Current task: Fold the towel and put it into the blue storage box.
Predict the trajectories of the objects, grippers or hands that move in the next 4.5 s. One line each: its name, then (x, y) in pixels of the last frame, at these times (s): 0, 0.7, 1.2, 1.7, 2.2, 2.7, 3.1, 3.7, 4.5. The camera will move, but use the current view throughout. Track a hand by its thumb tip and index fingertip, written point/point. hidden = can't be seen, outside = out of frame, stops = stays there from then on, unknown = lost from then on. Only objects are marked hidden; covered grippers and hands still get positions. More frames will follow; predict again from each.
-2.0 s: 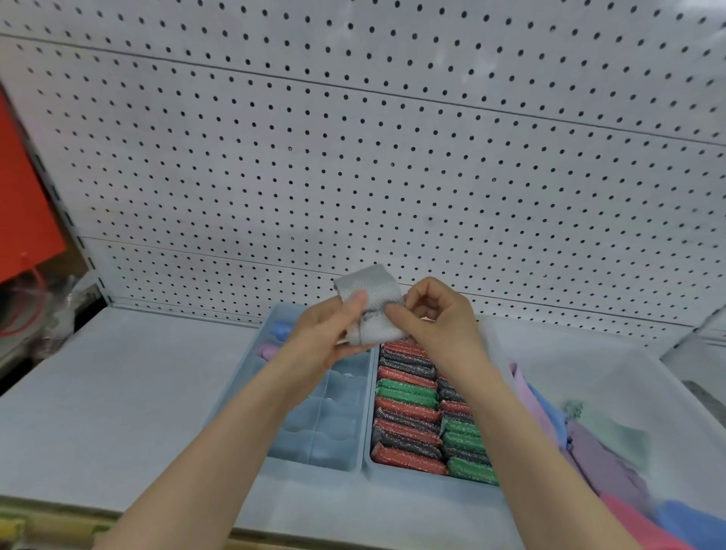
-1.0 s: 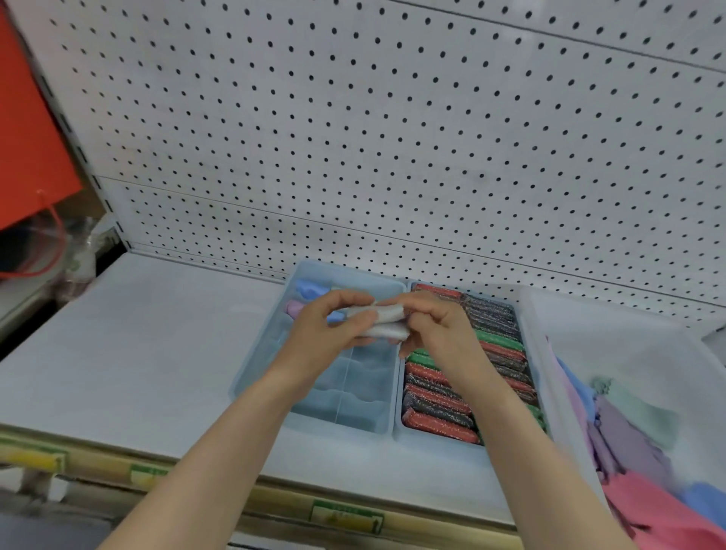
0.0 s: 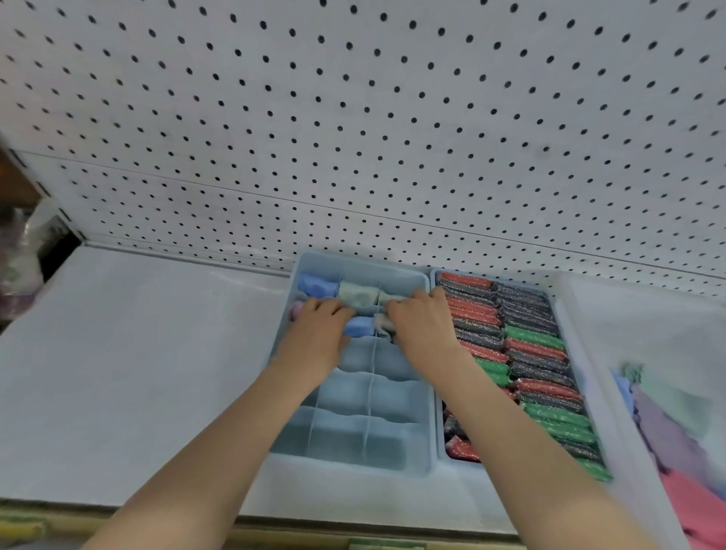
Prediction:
gray cloth: (386, 324) (388, 328) (394, 332) (400, 336) stops
light pink cloth: hidden hidden hidden (654, 396) outside outside outside outside (706, 478)
left hand: (344, 331)/(355, 311) (341, 336)/(348, 316) (418, 328)/(422, 308) (545, 393)/(545, 368) (649, 376)/(668, 301) (698, 262)/(705, 270) (611, 239)/(623, 246) (576, 230)/(587, 229) (526, 211)/(564, 218)
right hand: (403, 324)/(394, 314) (410, 323)/(400, 321) (554, 327)/(541, 310) (632, 376)/(647, 378) outside outside/(677, 289) (672, 270)/(681, 276) (694, 246)/(720, 243) (603, 276)/(601, 268)

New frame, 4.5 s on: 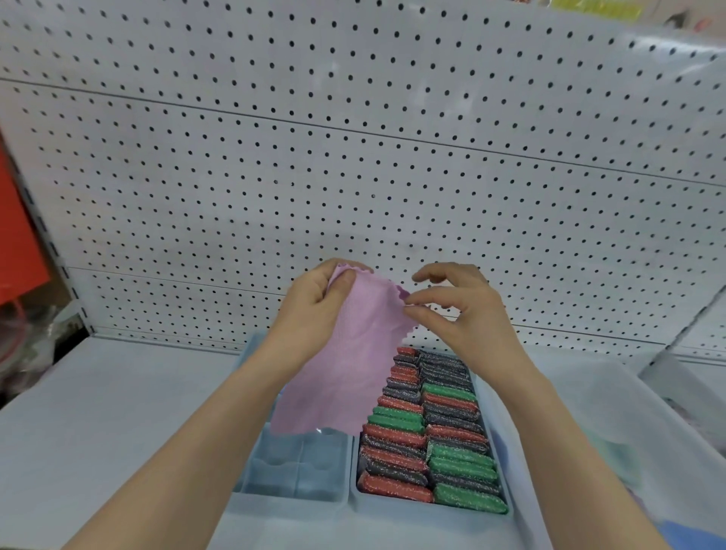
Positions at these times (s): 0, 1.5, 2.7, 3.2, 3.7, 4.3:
light pink cloth: (346, 354) (390, 357) (396, 364) (384, 363) (383, 327) (373, 366)
left hand: (347, 271)/(368, 273) (357, 313)/(366, 281) (354, 284)/(365, 276) (382, 289)/(378, 260) (391, 337)/(386, 312) (369, 319)/(375, 316)
right hand: (408, 308)/(403, 303) (408, 305)/(406, 283) (436, 312)/(427, 305) (387, 303)/(386, 262) (398, 246)/(411, 251) (385, 333)/(378, 325)

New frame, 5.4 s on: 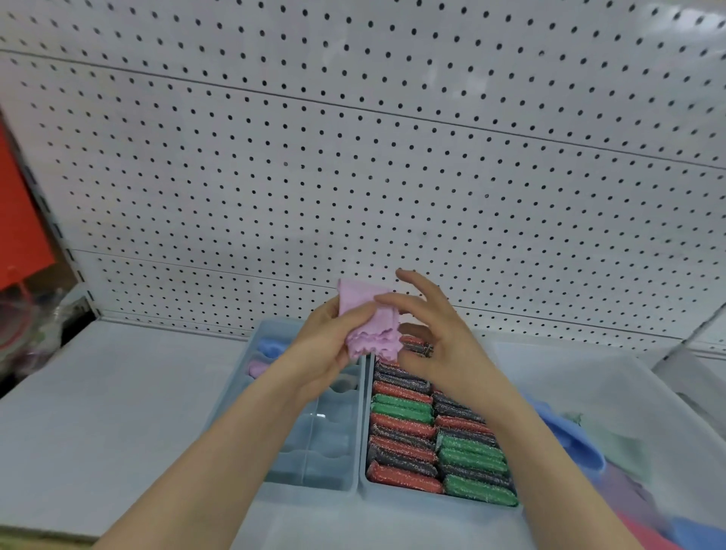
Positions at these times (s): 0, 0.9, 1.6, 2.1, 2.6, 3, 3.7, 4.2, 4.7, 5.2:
light pink cloth: (370, 320) (364, 324) (361, 360) (319, 400) (283, 380) (246, 391) (263, 400) stops
blue cloth: (569, 438) (569, 438) (569, 438) (569, 438) (569, 438) (569, 438) (569, 438) (549, 431) (545, 434) (570, 344)
left hand: (378, 309)/(379, 304) (361, 352)/(360, 316) (356, 370)/(347, 341) (299, 388)/(312, 391) (228, 399)/(230, 370) (222, 393)/(228, 370) (250, 399)/(267, 369) (455, 436)/(466, 416) (456, 439)/(463, 420) (511, 373)/(474, 330)
right hand: (398, 350)/(379, 303) (377, 354)/(376, 345) (374, 369)/(385, 357) (349, 411)/(328, 409) (287, 389)/(290, 376) (247, 400)/(256, 389) (338, 377)/(336, 368) (576, 437)/(572, 415) (548, 436)/(562, 421) (582, 287)/(565, 282)

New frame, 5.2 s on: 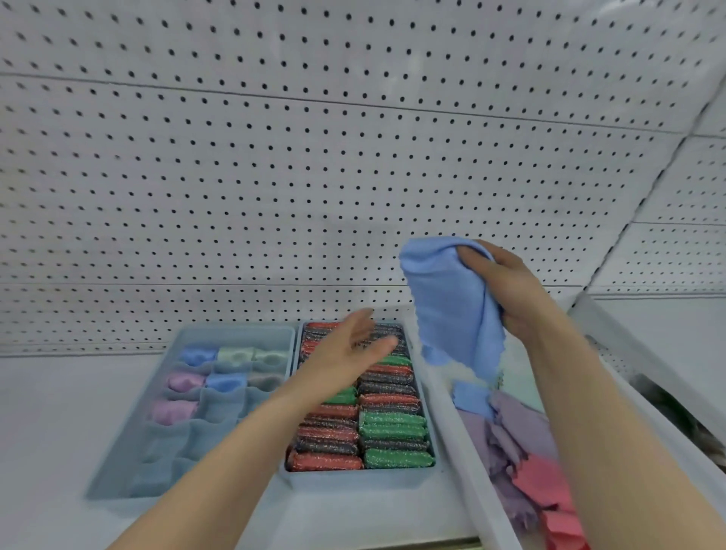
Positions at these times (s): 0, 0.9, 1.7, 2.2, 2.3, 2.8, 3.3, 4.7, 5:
blue cloth: (454, 304) (282, 325) (296, 293) (278, 351) (270, 351) (271, 350) (286, 324) (282, 309) (287, 314)
left hand: (400, 340)/(376, 305) (316, 256)/(303, 262) (201, 231)/(208, 231) (241, 251)/(258, 246) (262, 257)/(274, 256) (289, 267)/(300, 279) (266, 266)/(281, 260) (231, 255)/(250, 243) (240, 260)/(244, 249)
right hand: (459, 248)/(446, 246) (308, 299)/(337, 294) (374, 245)/(378, 246) (292, 315)/(278, 320) (281, 295)/(278, 280) (271, 285)/(277, 273) (294, 271)/(303, 241) (318, 245)/(328, 252) (326, 243)/(336, 251)

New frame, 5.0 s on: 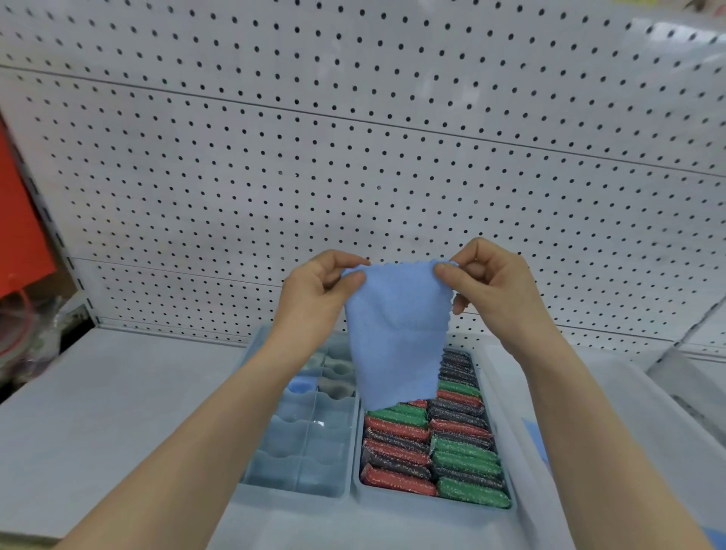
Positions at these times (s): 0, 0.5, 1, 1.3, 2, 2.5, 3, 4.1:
blue cloth: (398, 331) (394, 345) (381, 365) (386, 356) (386, 325) (387, 339) (384, 344) (366, 326)
left hand: (359, 275)/(367, 265) (355, 275)/(368, 269) (385, 297)/(382, 255) (374, 266)/(400, 279) (383, 331)/(387, 320) (370, 328)/(376, 316) (355, 310)/(370, 311) (356, 317)/(366, 321)
right hand: (442, 268)/(452, 278) (432, 309)/(427, 307) (389, 304)/(391, 256) (398, 286)/(390, 268) (417, 259)/(415, 267) (404, 324)/(397, 304) (411, 316)/(394, 306) (387, 341)/(377, 327)

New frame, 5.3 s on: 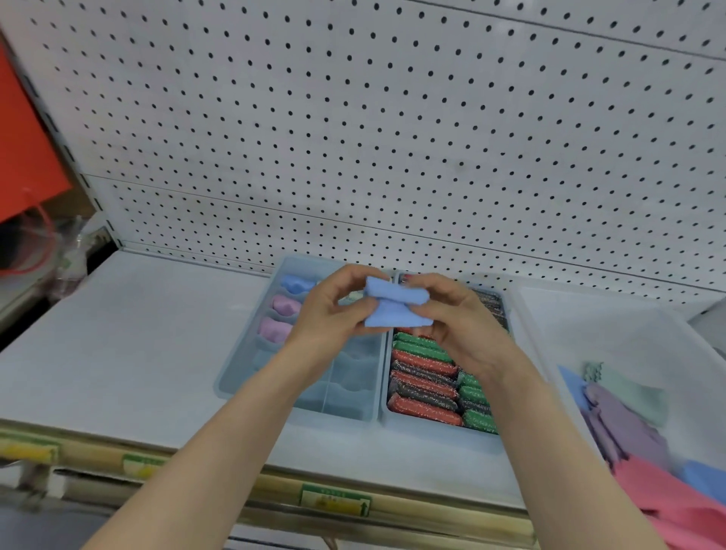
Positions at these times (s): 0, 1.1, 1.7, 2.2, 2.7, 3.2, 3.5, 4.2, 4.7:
blue cloth: (396, 304) (321, 337) (315, 339) (314, 338) (314, 338) (314, 338) (314, 338) hidden hidden
blue cloth: (573, 387) (573, 387) (573, 387) (573, 387) (578, 386) (641, 325) (603, 272) (459, 293) (466, 269)
left hand: (372, 300)/(383, 282) (266, 325)/(285, 320) (276, 337)/(284, 331) (485, 370)/(496, 353) (494, 387)/(501, 364) (563, 342)/(560, 302) (572, 246)/(555, 204) (454, 215)/(446, 194) (435, 229)/(462, 185)
right hand: (406, 306)/(399, 289) (322, 335)/(322, 321) (332, 330)/(330, 318) (624, 390)/(608, 382) (554, 381)/(562, 377) (648, 283)/(652, 278) (623, 218)/(625, 211) (514, 216)/(520, 221) (480, 224)/(474, 208)

